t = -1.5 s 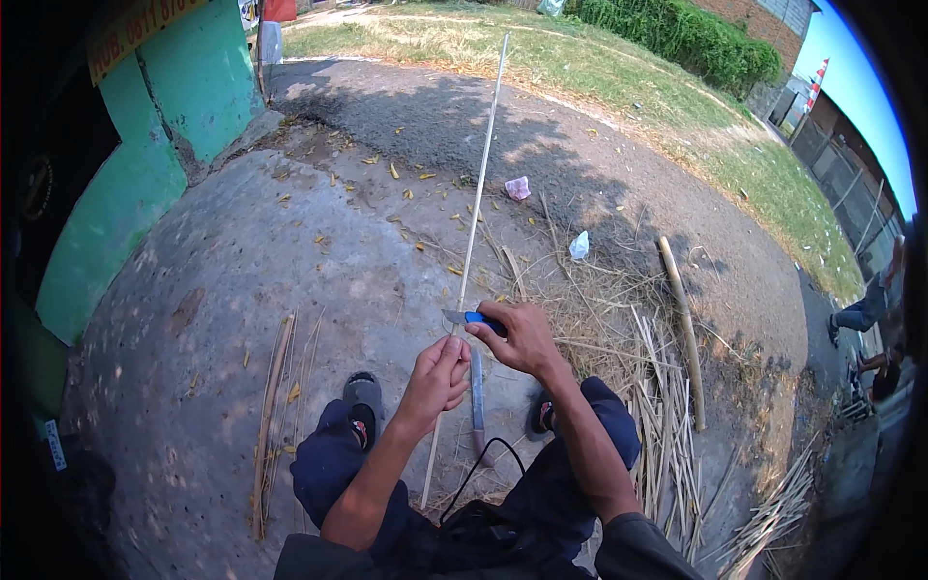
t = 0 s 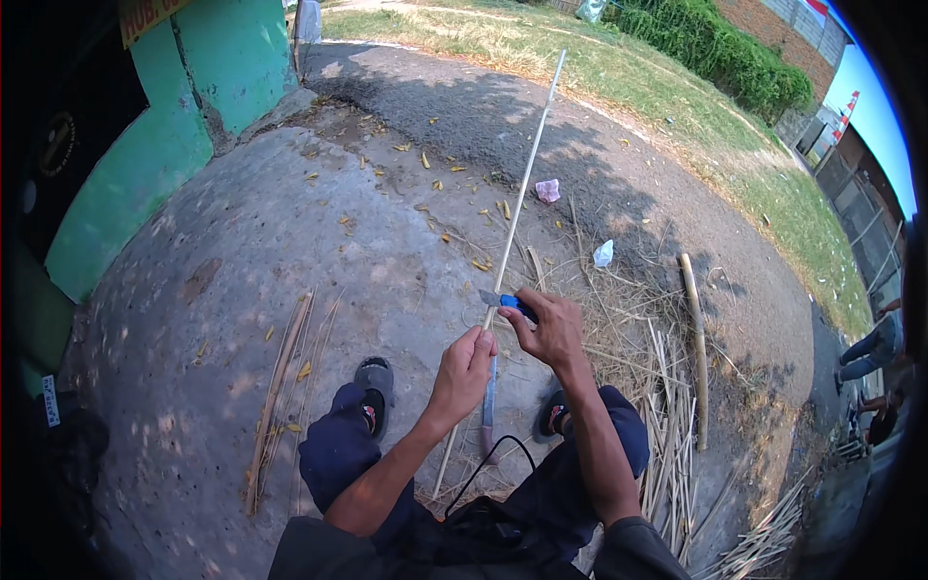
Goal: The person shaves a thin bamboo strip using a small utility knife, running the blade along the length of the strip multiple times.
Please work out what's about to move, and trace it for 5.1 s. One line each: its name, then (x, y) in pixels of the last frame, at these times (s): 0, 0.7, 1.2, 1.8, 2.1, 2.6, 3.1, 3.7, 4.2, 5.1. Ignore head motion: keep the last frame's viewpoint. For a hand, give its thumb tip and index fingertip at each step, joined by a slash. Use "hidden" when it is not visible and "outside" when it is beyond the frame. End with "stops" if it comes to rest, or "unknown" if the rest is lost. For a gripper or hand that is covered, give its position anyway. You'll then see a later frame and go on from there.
long thin bamboo strip: (503, 265) (494, 251) (520, 269) (514, 257) (511, 258) (507, 259) (498, 266) (506, 263) (525, 289) (514, 257)
blue utility knife: (515, 303) (541, 299) (524, 311) (520, 310) (516, 312) (516, 297) (510, 300) (512, 308) (578, 270) (518, 323)
left hand: (492, 336)/(492, 359) (481, 322)/(490, 343) (491, 329)/(500, 342) (493, 332)/(501, 349) (491, 332)/(494, 345) (488, 322)/(490, 338) (483, 323)/(491, 341) (484, 326)/(491, 344) (496, 338)/(500, 354) (484, 336)/(492, 359)
right hand: (510, 301)/(526, 300) (529, 304)/(546, 297) (516, 317)/(528, 311) (508, 314)/(524, 314) (503, 318)/(519, 316) (503, 302)/(520, 299) (498, 305)/(512, 299) (501, 312)/(509, 306) (566, 266)/(569, 276) (505, 330)/(518, 323)

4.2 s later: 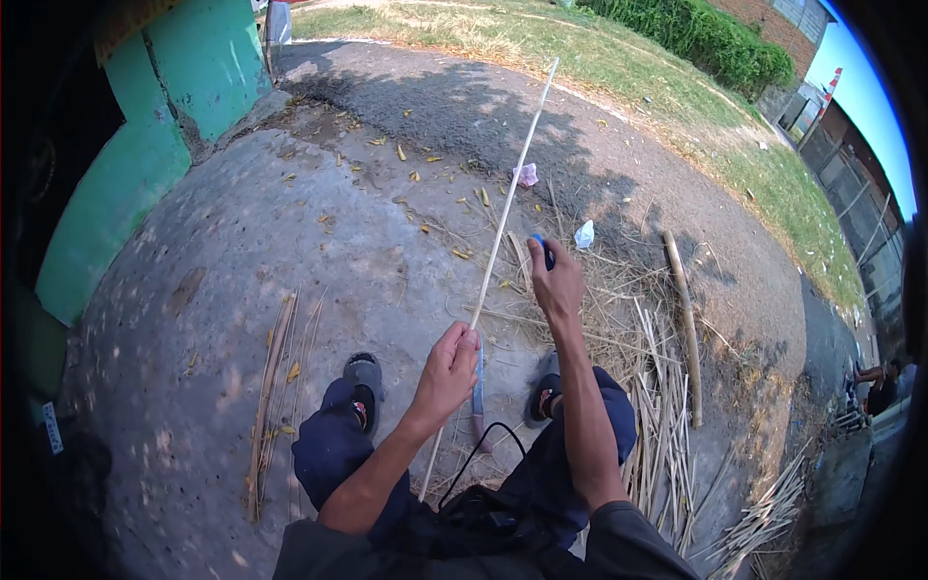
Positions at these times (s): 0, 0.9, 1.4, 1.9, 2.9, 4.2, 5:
long thin bamboo strip: (489, 273) (474, 242) (534, 270) (465, 268) (432, 316) (523, 287) (518, 266)
blue utility knife: (544, 249) (484, 308) (580, 234) (477, 320) (605, 247) (614, 225) (502, 354)
left hand: (464, 324)/(469, 341) (450, 324)/(461, 346) (475, 359)/(477, 380) (444, 335)/(453, 356) (369, 430)/(375, 444) (470, 413)/(473, 425) (473, 385)/(477, 396)
right hand: (531, 246)/(536, 256) (471, 316)/(485, 308) (569, 219)/(569, 233) (467, 327)/(477, 315) (606, 231)/(594, 247) (601, 217)/(594, 231) (495, 370)/(502, 350)

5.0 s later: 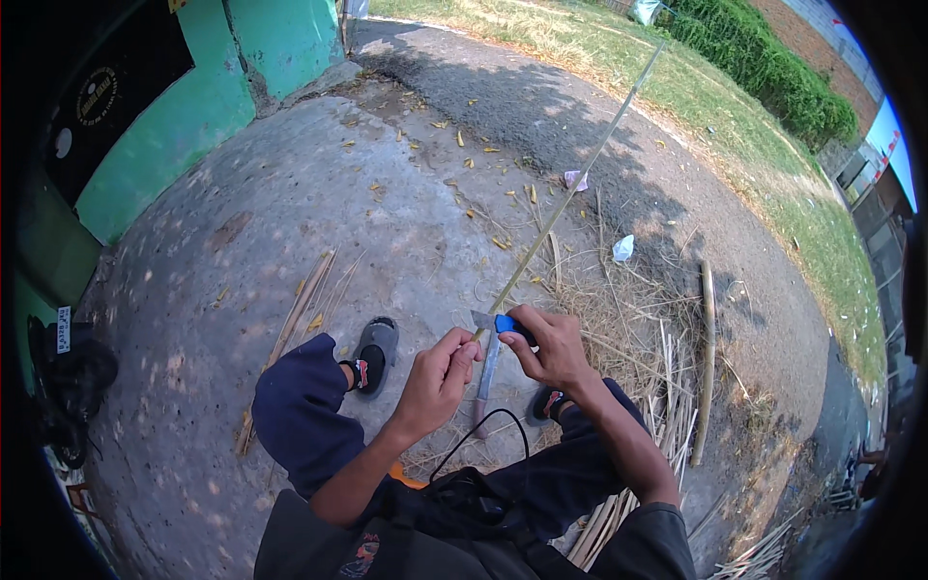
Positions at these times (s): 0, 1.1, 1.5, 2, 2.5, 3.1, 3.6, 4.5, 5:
long thin bamboo strip: (539, 242) (462, 227) (425, 218) (425, 219) (417, 214) (410, 209) (415, 208) (452, 233) (439, 219)
blue utility knife: (509, 325) (484, 275) (443, 287) (439, 287) (441, 305) (431, 311) (422, 310) (468, 311) (465, 295)
left hand: (474, 345)/(476, 358) (450, 305)/(441, 308) (428, 292)/(420, 295) (428, 295)/(418, 297) (427, 293)/(415, 292) (419, 298)/(408, 296) (416, 298)/(404, 297) (463, 306)/(447, 298) (456, 296)/(436, 288)
right hand: (499, 337)/(511, 322) (477, 288)/(487, 274) (447, 304)/(448, 295) (440, 306)/(454, 275) (447, 309)/(459, 280) (638, 437)/(646, 436) (591, 486)/(610, 487) (600, 316)/(608, 288) (469, 323)/(470, 304)

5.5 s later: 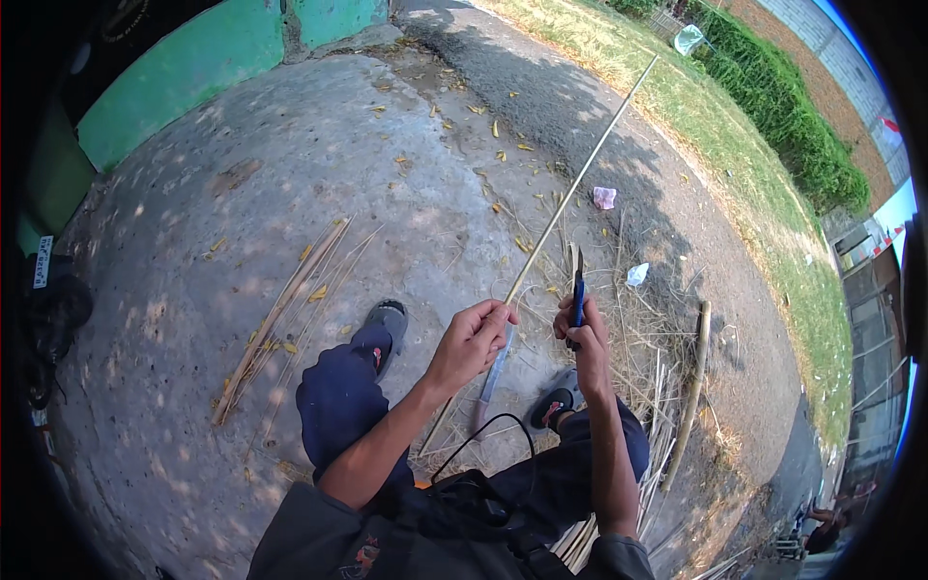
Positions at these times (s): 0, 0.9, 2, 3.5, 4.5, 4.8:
long thin bamboo strip: (536, 254) (562, 238) (562, 257) (557, 265) stops
blue utility knife: (577, 302) (543, 320) (569, 301) (569, 291) (543, 323) (542, 329)
left hand: (505, 308)/(516, 324) (507, 315)/(520, 339) (517, 337)/(515, 351) (507, 347)/(501, 367) (511, 337)/(518, 344) (513, 340)/(517, 347)
right hand: (570, 327)/(562, 306) (534, 331)/(543, 310) (557, 311)/(571, 297) (563, 297)/(569, 289) (537, 329)/(547, 322) (534, 334)/(545, 326)

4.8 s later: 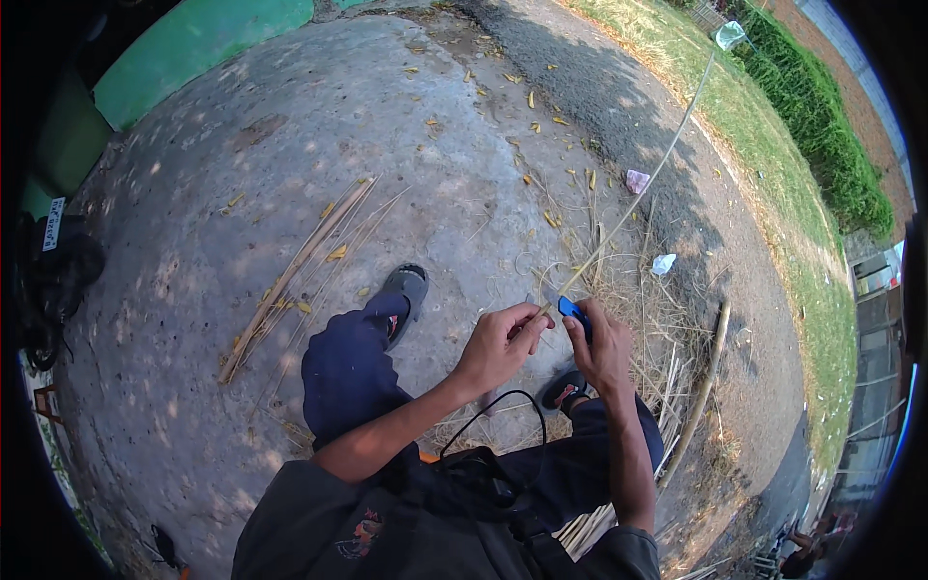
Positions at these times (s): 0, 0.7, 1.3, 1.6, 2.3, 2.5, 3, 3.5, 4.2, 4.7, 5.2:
long thin bamboo strip: (597, 252) (591, 242) (601, 246) (600, 244) (604, 257) (603, 261) (620, 288) (574, 244) (590, 256) (629, 310) (613, 263)
blue utility knife: (574, 313) (569, 312) (574, 313) (576, 308) (595, 301) (605, 293) (727, 291) (555, 311) (601, 283) (705, 273) (672, 292)
left hand: (544, 322)/(546, 329) (545, 317)/(551, 324) (547, 326)/(551, 329) (544, 319)/(545, 319) (543, 326)/(547, 327) (544, 331)/(547, 331) (530, 359)/(533, 363) (527, 314)/(533, 325) (533, 322)/(532, 325) (538, 372)/(535, 373) (545, 337)/(550, 342)
right hand: (566, 318)/(577, 311) (565, 316)/(578, 319) (569, 319)/(584, 323) (568, 315)/(585, 319) (588, 305)/(601, 312) (597, 296)/(611, 301) (731, 282)/(712, 292) (551, 317)/(561, 311) (591, 286)/(604, 293) (707, 266)/(699, 276) (668, 292)/(656, 290)

